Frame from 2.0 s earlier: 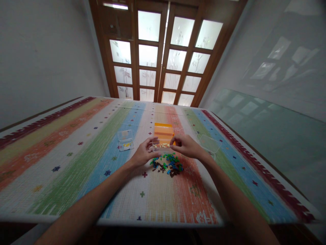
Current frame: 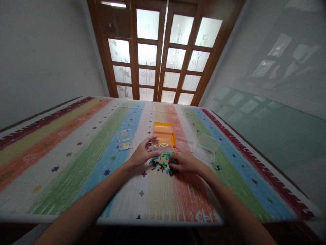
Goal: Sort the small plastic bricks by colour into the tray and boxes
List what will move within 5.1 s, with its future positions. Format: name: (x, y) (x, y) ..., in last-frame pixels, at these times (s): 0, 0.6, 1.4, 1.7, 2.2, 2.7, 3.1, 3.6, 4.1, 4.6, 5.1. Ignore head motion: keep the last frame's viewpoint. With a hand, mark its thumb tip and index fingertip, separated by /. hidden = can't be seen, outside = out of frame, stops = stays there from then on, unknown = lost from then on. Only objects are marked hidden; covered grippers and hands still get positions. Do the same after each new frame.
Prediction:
right hand: (172, 165)/(170, 167) (173, 165)/(171, 167) (172, 165)/(171, 166) (173, 154)/(173, 155) (170, 148)/(169, 150) (171, 163)/(170, 164) (170, 169)/(167, 170) (169, 168)/(168, 171) (169, 168)/(168, 169) (170, 157)/(168, 158) (160, 148)/(160, 150)

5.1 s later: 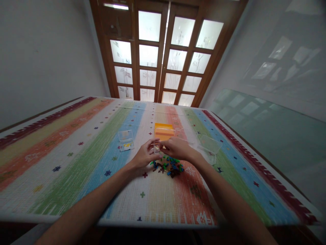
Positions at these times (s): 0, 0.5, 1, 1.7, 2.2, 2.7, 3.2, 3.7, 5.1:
right hand: (162, 149)/(161, 151) (163, 148)/(161, 150) (170, 172)/(164, 175) (167, 172)/(165, 172) (167, 169)/(167, 169) (169, 161)/(169, 160) (165, 150)/(164, 151) (165, 150)/(164, 151) (170, 169)/(168, 170)

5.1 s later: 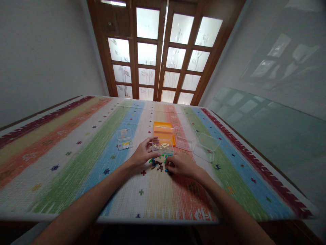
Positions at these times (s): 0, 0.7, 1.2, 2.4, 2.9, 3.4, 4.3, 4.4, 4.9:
right hand: (169, 166)/(167, 167) (168, 166)/(167, 168) (167, 151)/(170, 154) (169, 147)/(164, 148) (167, 167)/(162, 169) (168, 167)/(166, 168) (169, 148)/(167, 150) (169, 149)/(166, 151) (167, 146)/(166, 148)

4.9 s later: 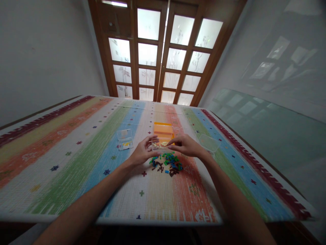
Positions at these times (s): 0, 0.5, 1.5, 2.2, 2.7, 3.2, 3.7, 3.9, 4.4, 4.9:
clear hinged plastic box with cream bricks: (161, 142) (161, 140) (157, 137) (142, 133) (142, 134) stops
left hand: (161, 154)/(158, 138) (160, 153)/(158, 137) (158, 149)/(158, 151) (144, 142)/(144, 145) (145, 144)/(144, 145) (154, 150)/(155, 149) (158, 160)/(160, 159) (163, 163)/(164, 163) (170, 168)/(171, 172) (170, 168)/(173, 172)
right hand: (168, 147)/(167, 149) (168, 152)/(168, 153) (168, 151)/(165, 146) (183, 143)/(179, 141) (180, 146)/(176, 144) (175, 152)/(172, 152) (177, 157)/(172, 158) (177, 157)/(173, 159) (178, 158)/(174, 160) (177, 160)/(173, 161)

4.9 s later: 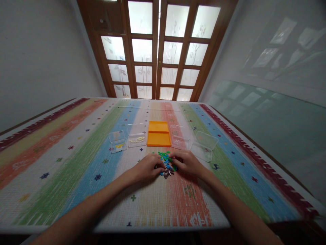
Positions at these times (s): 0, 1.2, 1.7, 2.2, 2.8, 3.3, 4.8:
left hand: (164, 169)/(167, 173) (136, 148)/(135, 149) (122, 146)/(122, 148) (123, 146)/(124, 147) (126, 138)/(122, 144) (145, 145)/(149, 143) (146, 151)/(151, 145)
right hand: (172, 160)/(168, 161) (173, 160)/(169, 161) (173, 160)/(169, 161) (173, 160)/(169, 162) (174, 160)/(169, 161) (177, 153)/(174, 154) (171, 151)/(167, 146)

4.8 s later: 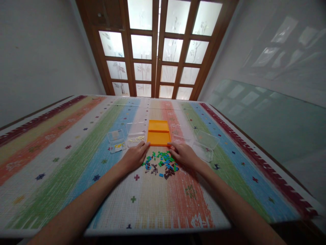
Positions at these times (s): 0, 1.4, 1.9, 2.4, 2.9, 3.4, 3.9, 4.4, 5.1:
small green brick: hidden hidden hidden hidden (173, 156) (165, 141) stops
small green brick: hidden hidden hidden hidden hidden (148, 162) (148, 152) (152, 146) (157, 140)
small green brick: hidden hidden hidden hidden hidden hidden hidden (168, 151) (166, 139)
left hand: (146, 151)/(151, 145) (149, 156)/(154, 153) (148, 158)/(153, 158) (148, 158)/(151, 160) (144, 160)/(148, 161) (145, 163)/(148, 165) (148, 154)/(148, 158) (155, 141)/(153, 146) (152, 146)/(154, 147)
right hand: (171, 150)/(167, 145) (175, 159)/(171, 160) (174, 158)/(170, 158) (173, 157)/(171, 158) (176, 158)/(173, 160) (167, 143)/(165, 142) (171, 150)/(169, 151) (171, 151)/(168, 152) (169, 141)/(167, 140)

